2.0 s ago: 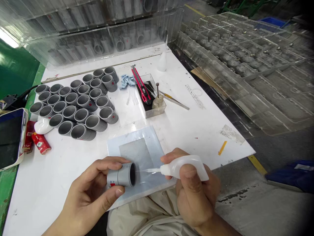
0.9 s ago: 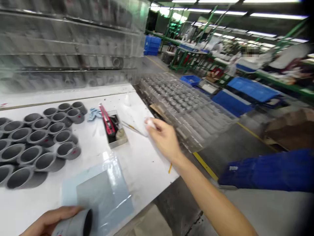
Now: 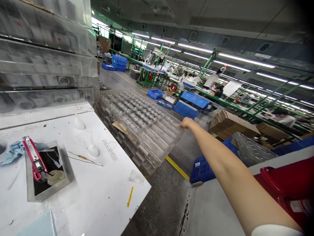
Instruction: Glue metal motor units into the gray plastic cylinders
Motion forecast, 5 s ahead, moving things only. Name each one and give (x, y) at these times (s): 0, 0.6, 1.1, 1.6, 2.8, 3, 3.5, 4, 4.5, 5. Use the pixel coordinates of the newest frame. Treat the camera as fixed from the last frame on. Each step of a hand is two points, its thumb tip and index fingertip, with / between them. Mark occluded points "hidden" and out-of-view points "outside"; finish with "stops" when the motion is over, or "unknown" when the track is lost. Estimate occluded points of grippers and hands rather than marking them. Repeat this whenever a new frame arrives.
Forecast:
round metal motor unit: hidden (156, 122) (81, 214) (81, 214) (81, 214) (81, 215) (62, 229) outside outside outside
right hand: (177, 120)/(180, 119) (155, 120)/(157, 123) (88, 205)/(86, 196) (107, 192)/(100, 195) (77, 201)/(72, 201) (84, 215)/(82, 207) (66, 233)/(60, 230) outside outside outside

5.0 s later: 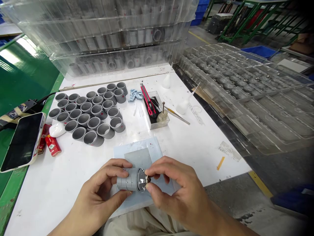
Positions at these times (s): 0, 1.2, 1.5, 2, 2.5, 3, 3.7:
gray plastic cylinder: (128, 180) (127, 178) (128, 179) (127, 174) (126, 173) (133, 171) (129, 169)
round metal motor unit: (142, 180) (141, 178) (142, 172) (135, 173) (128, 174) (134, 172) (130, 169)
thin metal pick tool: hidden hidden hidden hidden hidden (174, 98) (142, 161)
left hand: (128, 186)/(127, 178) (128, 186)/(127, 177) (127, 191)/(129, 177) (128, 181)/(125, 161) (126, 179)/(126, 163) (131, 179)/(132, 162) (128, 177)/(129, 158)
right hand: (149, 185)/(145, 177) (145, 180)/(142, 174) (150, 178)/(142, 166) (141, 199)/(135, 176) (151, 168)/(147, 156) (168, 104)/(167, 104) (148, 163)/(138, 161)

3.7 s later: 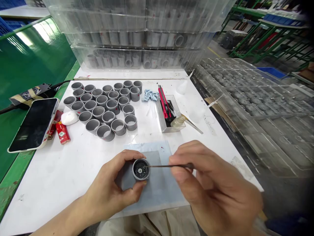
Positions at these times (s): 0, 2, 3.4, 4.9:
gray plastic cylinder: (141, 170) (142, 182) (141, 178) hidden
round metal motor unit: (141, 170) (142, 180) (141, 176) hidden
thin metal pick tool: (172, 166) (168, 192) (232, 134) hidden
left hand: (138, 178)/(144, 159) (138, 192)/(146, 170) (135, 183)/(145, 164) unknown
right hand: (175, 168)/(173, 166) (175, 191)/(174, 189) (243, 134)/(242, 136) (245, 120)/(236, 117)

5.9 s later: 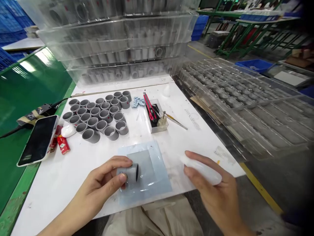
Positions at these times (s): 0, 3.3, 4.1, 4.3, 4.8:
white glue bottle: (202, 170) hidden (178, 177) (177, 177) (178, 180)
gray plastic cylinder: (129, 174) (128, 178) (129, 181) stops
left hand: (126, 172)/(130, 161) (125, 185)/(128, 180) (124, 187)/(129, 187) stops

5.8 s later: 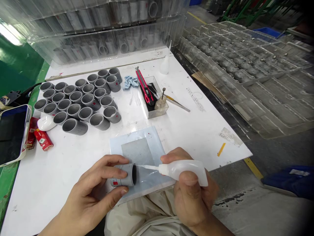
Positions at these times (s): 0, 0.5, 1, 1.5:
left hand: (121, 183)/(126, 178) (119, 184)/(125, 179) (119, 184)/(126, 168) (115, 180)/(118, 183)
right hand: (182, 173)/(166, 162) (181, 167)/(165, 162) (182, 169)/(165, 170) (178, 175)/(162, 172)

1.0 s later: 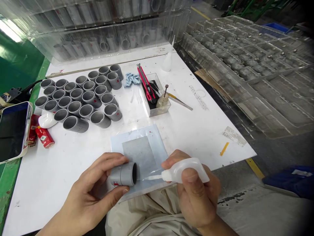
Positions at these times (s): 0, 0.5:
left hand: (120, 182)/(126, 166) (116, 178)/(119, 182)
right hand: (185, 168)/(167, 169) (180, 174)/(163, 171)

